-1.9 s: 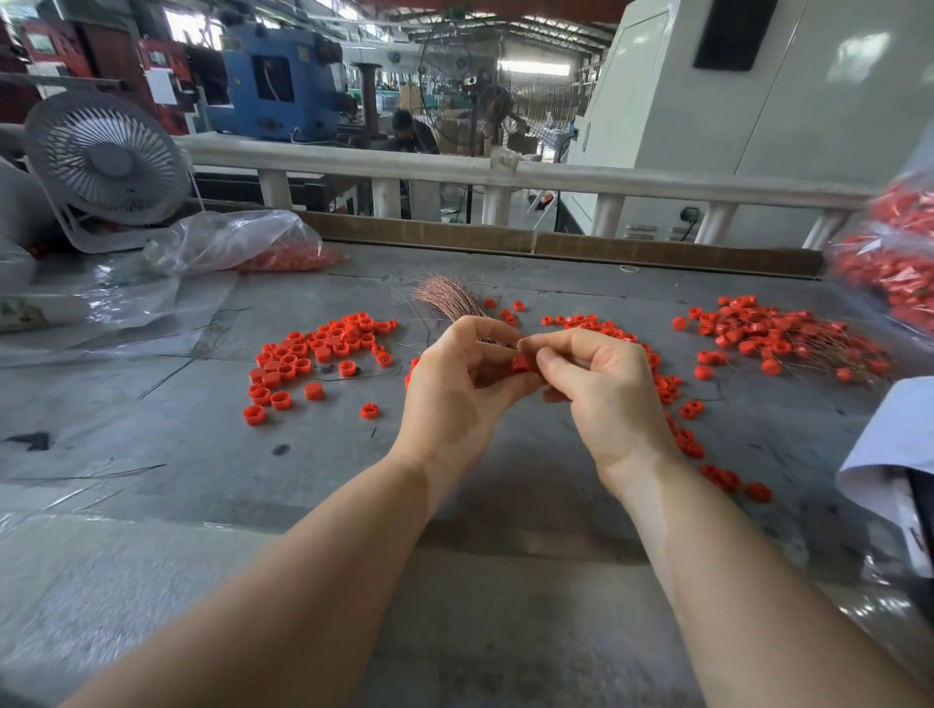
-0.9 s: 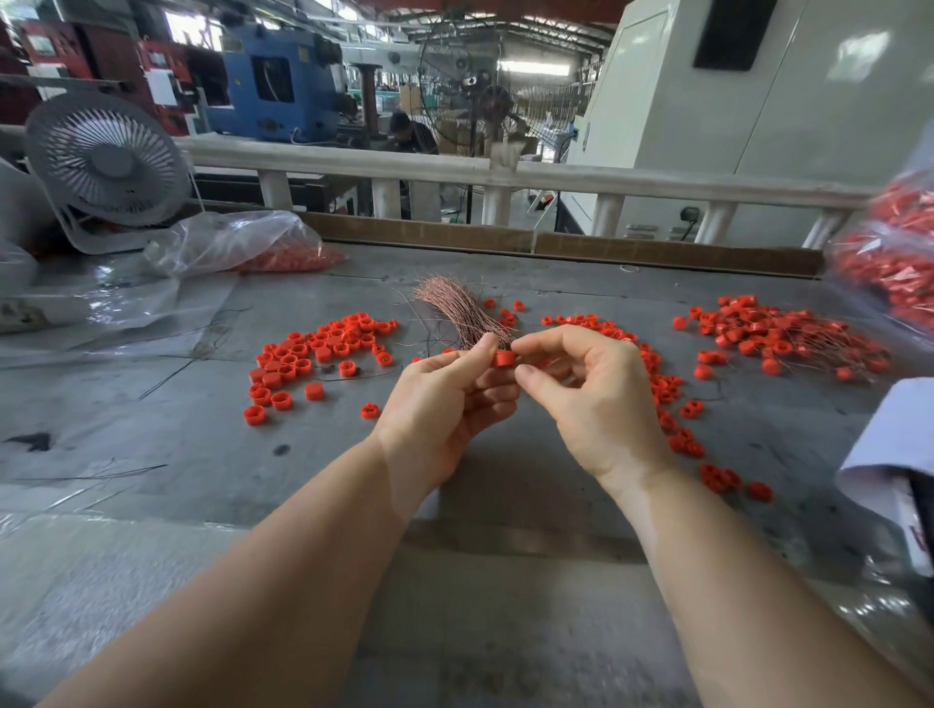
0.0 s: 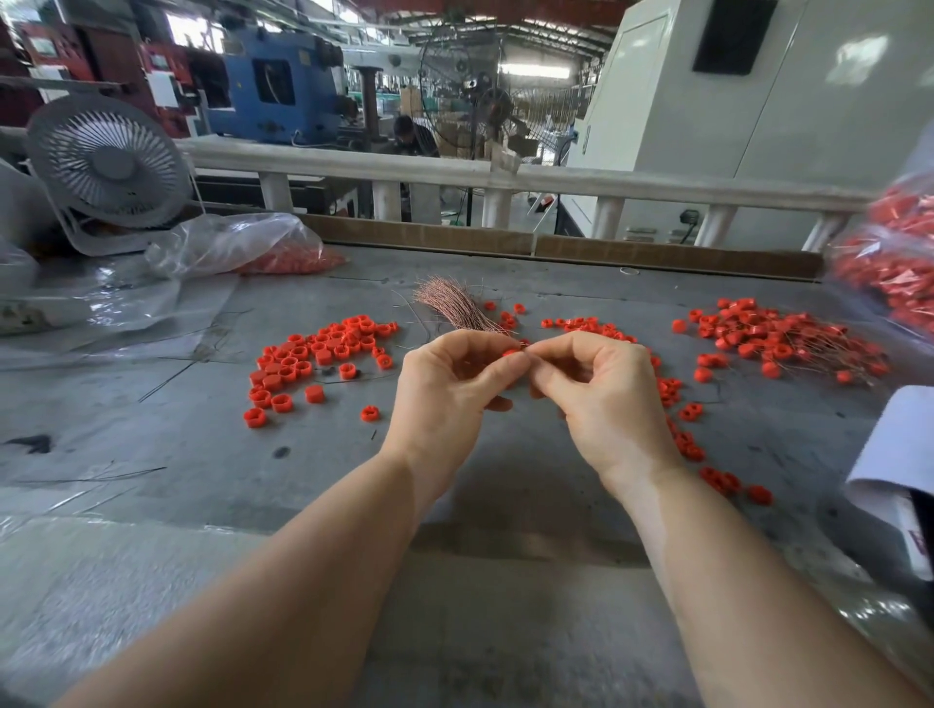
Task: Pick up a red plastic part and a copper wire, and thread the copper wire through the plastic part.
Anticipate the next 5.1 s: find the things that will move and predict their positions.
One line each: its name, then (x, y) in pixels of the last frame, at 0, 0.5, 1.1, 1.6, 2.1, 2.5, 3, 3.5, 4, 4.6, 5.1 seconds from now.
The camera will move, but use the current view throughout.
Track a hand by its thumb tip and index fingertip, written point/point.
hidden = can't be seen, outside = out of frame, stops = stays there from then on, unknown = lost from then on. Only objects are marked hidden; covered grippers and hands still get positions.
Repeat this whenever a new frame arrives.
red plastic cap with wire: (512, 353) (513, 351) (513, 348) (510, 365) (484, 351) hidden hidden hidden hidden hidden hidden
left hand: (528, 356)/(524, 348) (518, 357)/(518, 350) (514, 362)/(513, 326) (499, 368)/(500, 339) (475, 345)/(472, 327) (476, 357)/(479, 347) (495, 373)/(500, 362) (468, 365)/(477, 352) (474, 380)/(462, 355) (484, 380)/(481, 351) (502, 361)/(512, 352)
right hand: (514, 356)/(513, 356) (513, 360)/(507, 355) (520, 355)/(522, 348) (511, 373)/(505, 368) (533, 364)/(523, 362) (660, 375)/(620, 343) (681, 408)/(670, 381) (601, 385)/(574, 350) (554, 391)/(537, 371) (550, 389)/(525, 363) (535, 368)/(519, 354)

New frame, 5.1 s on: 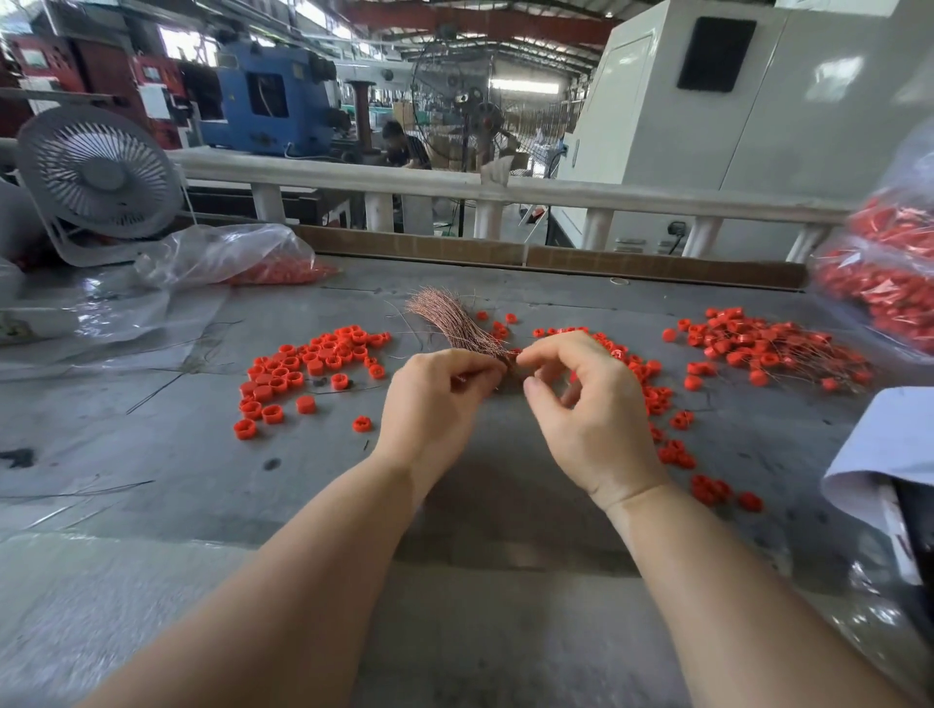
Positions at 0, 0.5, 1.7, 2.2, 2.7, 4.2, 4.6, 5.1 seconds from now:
thin copper wire: (508, 366) (497, 346) (488, 339) (511, 360) (509, 364) (511, 374) (513, 380) (513, 382)
left hand: (494, 369)/(505, 361) (466, 327)/(491, 326) (471, 336)/(490, 334) (499, 356)/(522, 352) (492, 350)/(497, 359) (500, 372)/(501, 387) (501, 373)/(504, 387) (492, 371)/(492, 384)
right hand: (528, 377)/(512, 363) (525, 368)/(508, 362) (638, 394)/(613, 321) (517, 376)/(496, 356) (527, 374)/(513, 370) (519, 376)/(510, 372) (520, 380)/(515, 378) (520, 384)/(513, 383)

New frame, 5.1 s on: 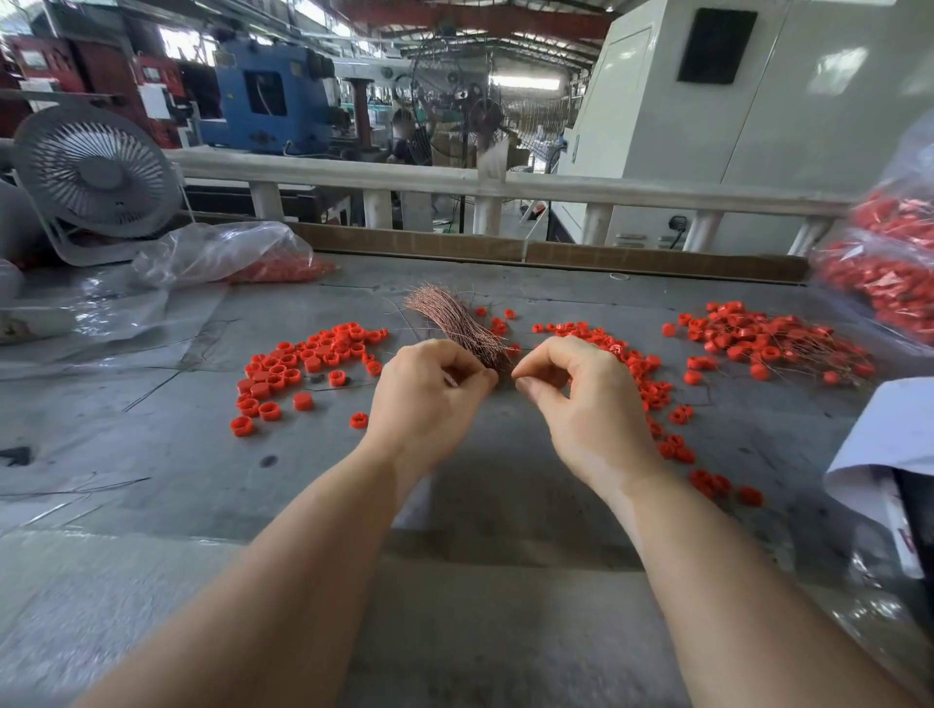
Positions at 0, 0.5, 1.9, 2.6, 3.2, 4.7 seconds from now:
thin copper wire: (509, 378) (527, 370) (523, 352) stops
left hand: (488, 367)/(488, 379) (386, 360)/(369, 365) (500, 377)/(502, 346) (503, 375)/(501, 340) (496, 359)/(506, 329) (485, 364)/(497, 332)
right hand: (517, 380)/(510, 378) (534, 367)/(528, 370) (530, 354)/(527, 359) stops

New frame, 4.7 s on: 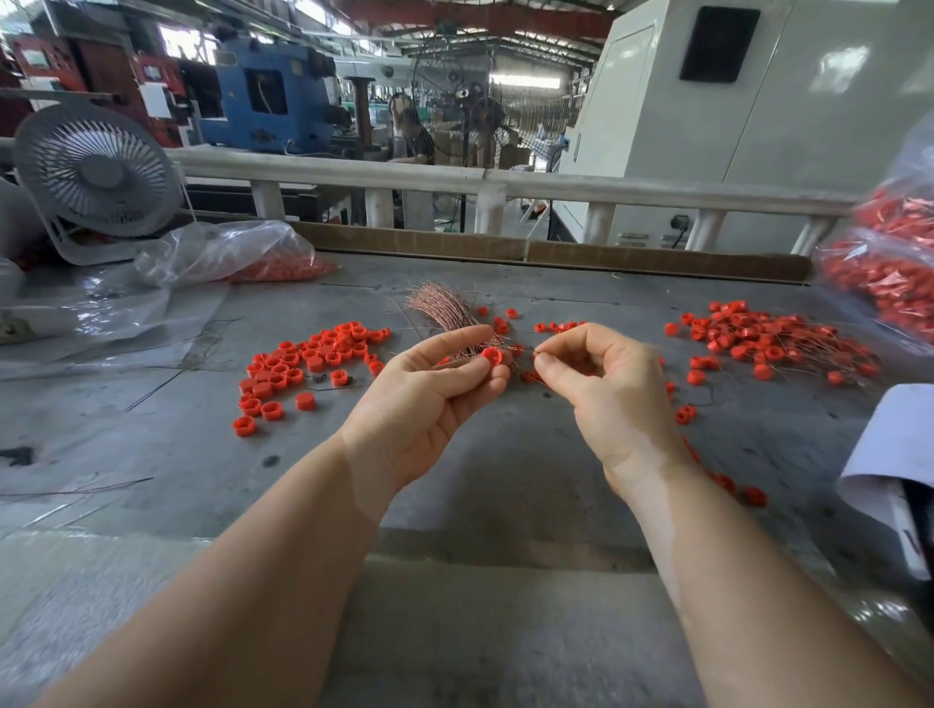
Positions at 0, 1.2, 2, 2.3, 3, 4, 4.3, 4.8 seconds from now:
left hand: (489, 365)/(500, 333) (486, 350)/(512, 335) (490, 365)/(515, 338) (493, 365)/(517, 341) (488, 357)/(517, 343) (492, 375)/(518, 344) (494, 374)/(520, 343) (495, 369)/(520, 336)
right hand: (529, 354)/(533, 359) (526, 353)/(531, 354) (511, 363)/(510, 363) stops

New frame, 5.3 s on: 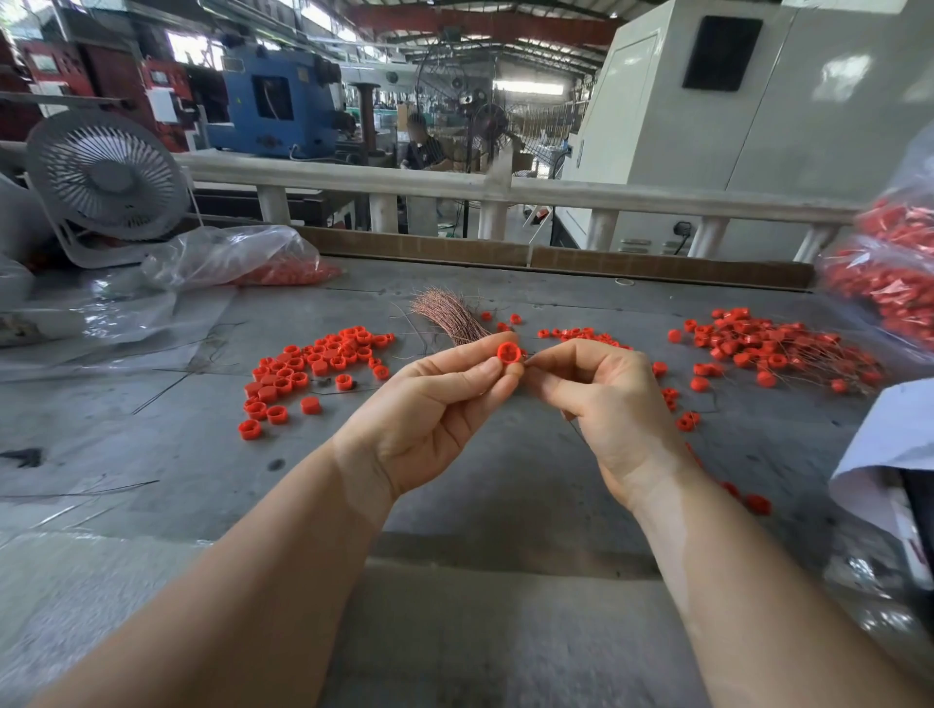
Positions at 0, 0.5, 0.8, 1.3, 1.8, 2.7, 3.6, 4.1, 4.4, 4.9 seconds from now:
thin copper wire: (525, 365) (525, 364) (531, 364) (529, 364) (525, 362) (527, 373) (526, 468) stops
red plastic ring cap: (508, 353) (509, 354) (515, 355) (515, 358) (506, 352) (505, 359) (506, 388) stops
left hand: (499, 373)/(521, 343) (499, 371)/(524, 345) (504, 378)/(530, 346) (505, 376)/(530, 348) (500, 372)/(523, 341) (504, 375)/(521, 356) (503, 395)/(515, 381) stops
right hand: (513, 369)/(515, 371) (513, 371)/(518, 367) (514, 368)/(522, 368) (512, 368)/(516, 368) (520, 366)/(514, 361) (523, 376)/(531, 373) (580, 400)/(576, 401) (524, 423)/(516, 423) (524, 417)/(513, 414) (520, 420)/(509, 419)

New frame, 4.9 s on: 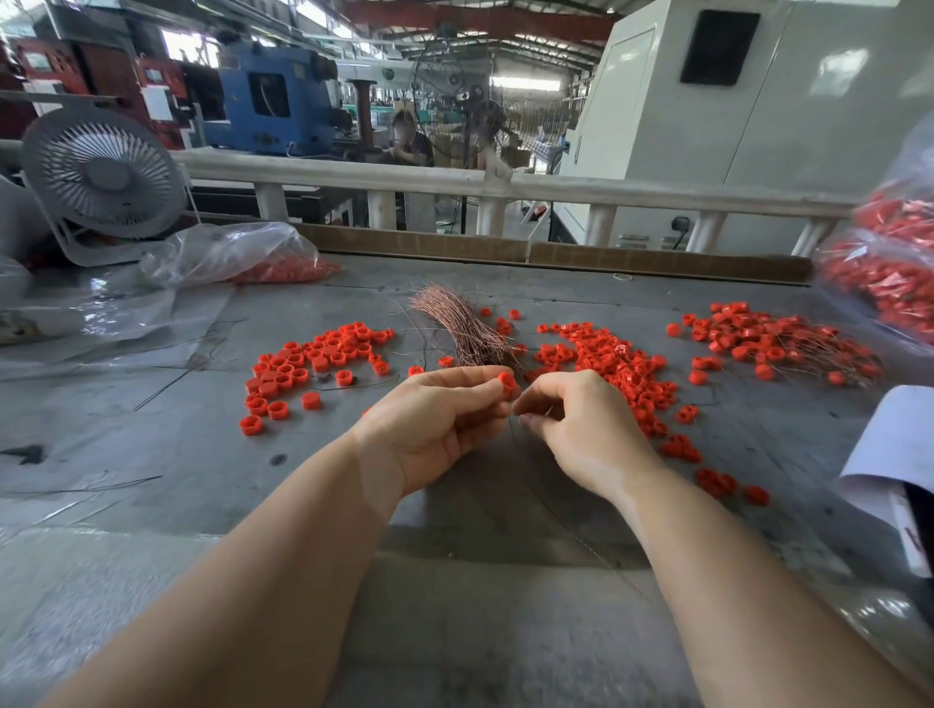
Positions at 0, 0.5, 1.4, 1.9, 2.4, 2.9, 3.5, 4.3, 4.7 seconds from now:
thin copper wire: (522, 461) (524, 460) (525, 459) (521, 439) stops
small red plastic insert: hidden hidden hidden (531, 378) (530, 374) (524, 367) (529, 357) stops
right hand: (519, 415)/(508, 413) (516, 415)/(507, 412) (517, 410)/(505, 407) (527, 378)/(526, 367) (525, 371)/(526, 367) (522, 364)/(520, 356) stops

